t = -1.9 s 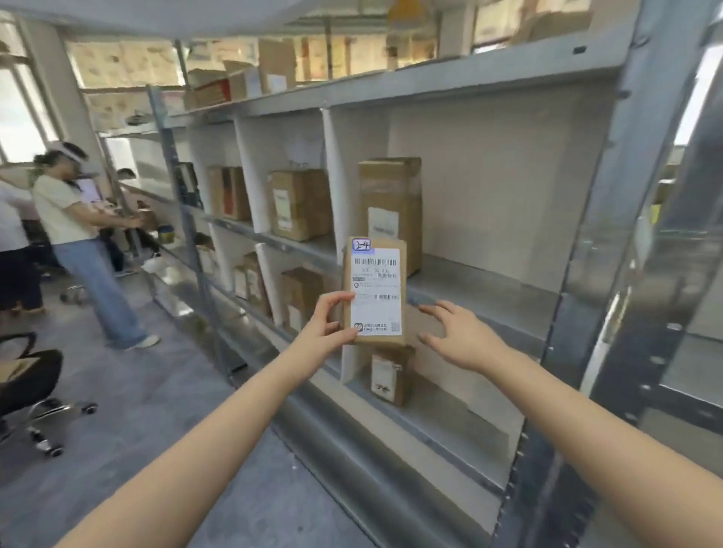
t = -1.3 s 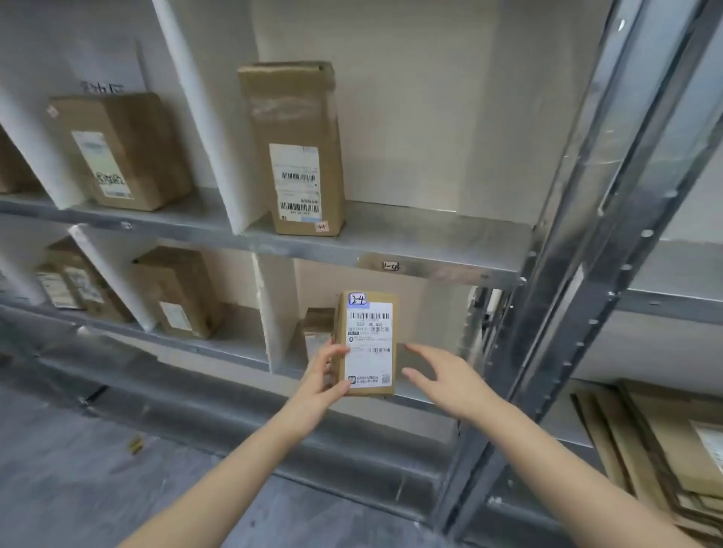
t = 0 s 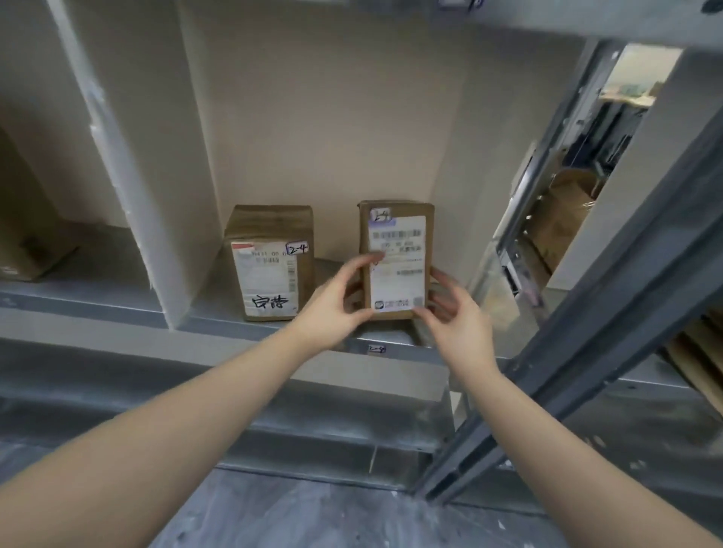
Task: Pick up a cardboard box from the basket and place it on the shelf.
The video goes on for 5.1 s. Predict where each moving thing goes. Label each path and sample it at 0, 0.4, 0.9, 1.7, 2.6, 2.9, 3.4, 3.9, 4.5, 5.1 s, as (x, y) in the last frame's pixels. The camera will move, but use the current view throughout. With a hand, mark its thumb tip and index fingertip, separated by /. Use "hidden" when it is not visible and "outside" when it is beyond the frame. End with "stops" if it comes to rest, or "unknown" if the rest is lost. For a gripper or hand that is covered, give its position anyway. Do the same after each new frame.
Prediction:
left hand: (376, 309)/(384, 256) (367, 328)/(390, 283) (364, 346)/(378, 303) unknown
right hand: (411, 309)/(429, 269) (410, 329)/(429, 288) (411, 341)/(435, 302) unknown

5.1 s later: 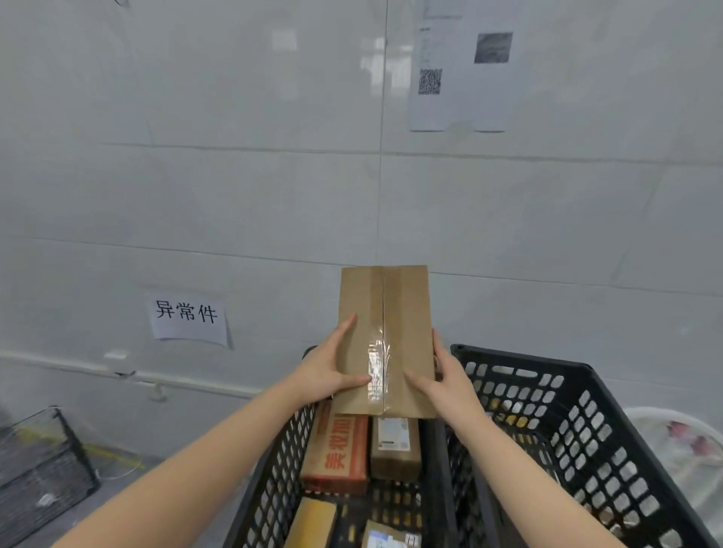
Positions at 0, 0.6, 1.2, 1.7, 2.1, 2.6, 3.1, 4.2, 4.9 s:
large taped cardboard box with 2-3 sticker: (385, 341) (408, 329) (413, 316) (426, 317) (444, 319) (510, 334) outside hidden hidden
left hand: (377, 380)/(358, 311) (429, 348)/(392, 301) (405, 339)/(391, 290) (421, 336)/(408, 287) (412, 345)/(419, 310) (481, 372)/(484, 325) outside unknown
right hand: (398, 369)/(422, 323) (417, 355)/(438, 312) (438, 349)/(447, 323) (445, 357)/(462, 319) (465, 364)/(486, 322) (527, 391)/(536, 346) outside unknown

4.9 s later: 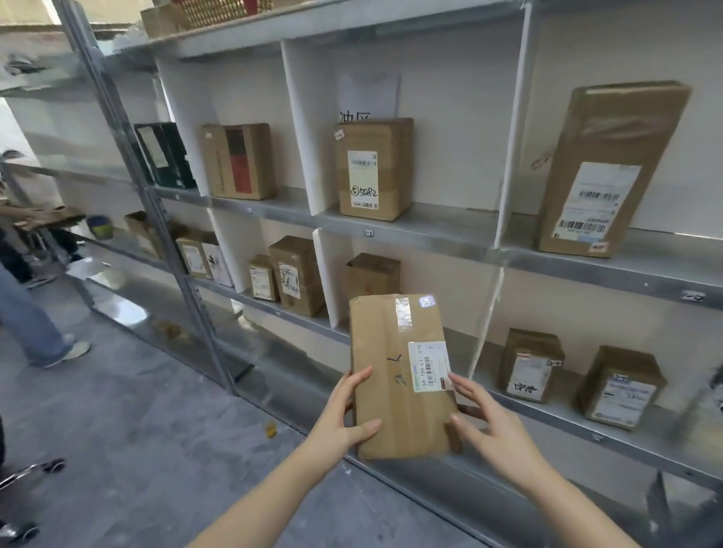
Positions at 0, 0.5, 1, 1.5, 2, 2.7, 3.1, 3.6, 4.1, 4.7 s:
large taped cardboard box with 2-3 sticker: (403, 376) (358, 337) (362, 333) (394, 338) (405, 320) (425, 312) (427, 312) (426, 312) (426, 312) hidden
left hand: (386, 420)/(372, 368) (342, 371)/(343, 331) (351, 361)/(356, 329) (383, 366)/(387, 337) (393, 346)/(395, 316) (402, 334)/(410, 313) (401, 345)/(408, 323) (392, 358)/(398, 333) (420, 353)/(443, 328) unknown
right hand: (449, 414)/(447, 374) (407, 383)/(416, 353) (398, 372)/(409, 347) (424, 372)/(435, 346) (421, 358)/(429, 331) (438, 349)/(445, 327) (431, 355)/(443, 332) (417, 366)/(429, 343) (448, 367)/(480, 346) unknown

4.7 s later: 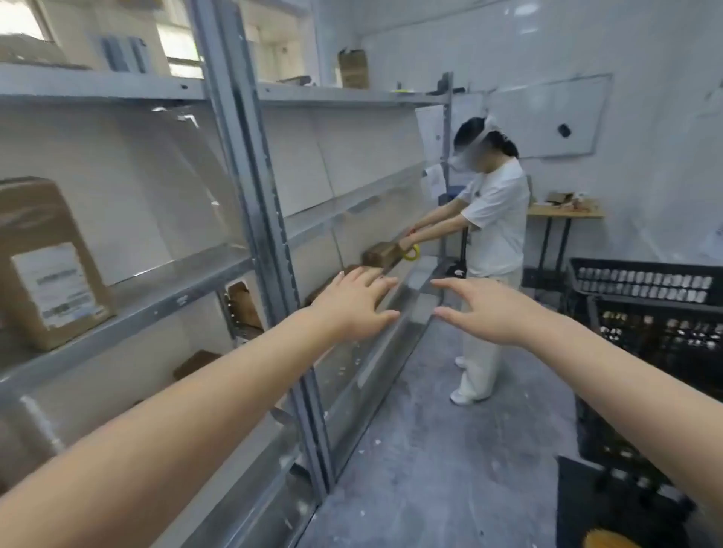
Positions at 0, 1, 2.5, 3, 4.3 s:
small cardboard box with white and yellow label and 1-2 sticker: hidden hidden (688, 295) (699, 318) (711, 236)
left hand: (400, 308)/(398, 274) (588, 248)/(603, 234) (648, 289)/(675, 287) (659, 317)/(692, 319) (686, 240)/(713, 232)
right hand: (431, 306)/(429, 277) (643, 264)/(664, 251) (657, 292)/(692, 299) (666, 325)/(702, 332) (680, 258)/(712, 248)

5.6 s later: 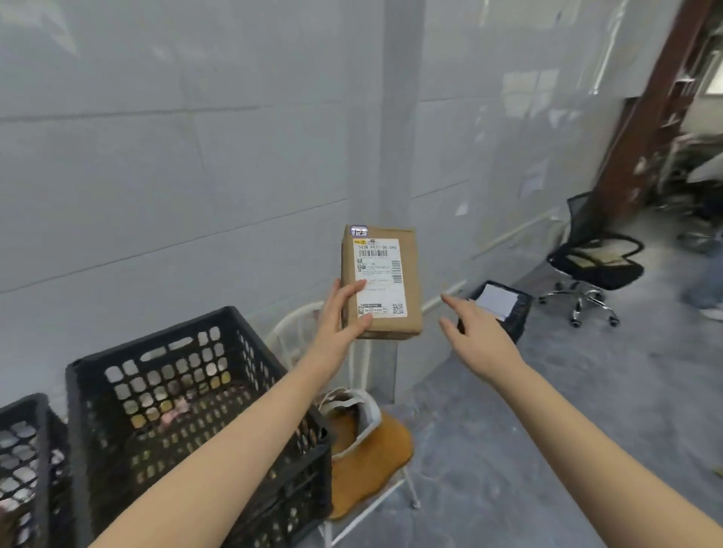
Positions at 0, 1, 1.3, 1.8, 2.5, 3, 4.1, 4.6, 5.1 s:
small cardboard box with white and yellow label and 1-2 sticker: (382, 282) outside outside outside outside outside outside outside outside
left hand: (374, 314)/(368, 281) (717, 259)/outside outside outside outside outside outside outside outside
right hand: (443, 316)/(444, 293) outside outside outside outside outside outside outside outside

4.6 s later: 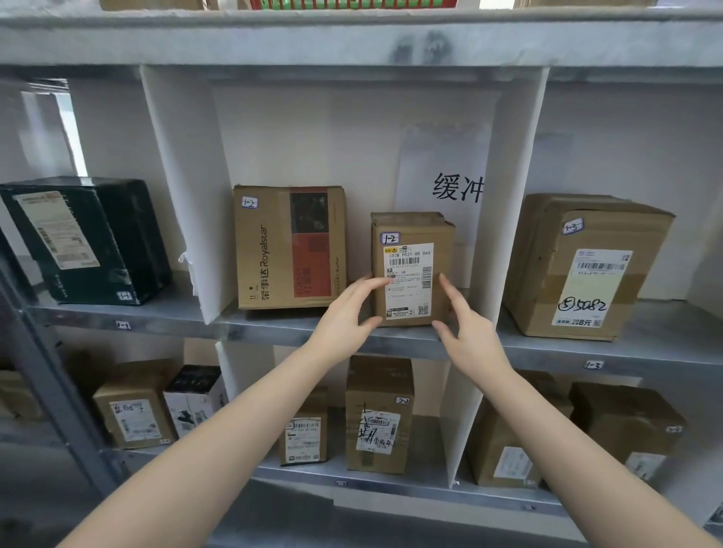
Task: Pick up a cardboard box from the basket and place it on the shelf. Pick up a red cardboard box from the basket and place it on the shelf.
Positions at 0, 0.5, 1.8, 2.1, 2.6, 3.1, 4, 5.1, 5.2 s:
left hand: (380, 316)/(388, 276) (374, 325)/(379, 281) outside outside unknown
right hand: (433, 322)/(443, 272) (431, 322)/(440, 274) outside unknown

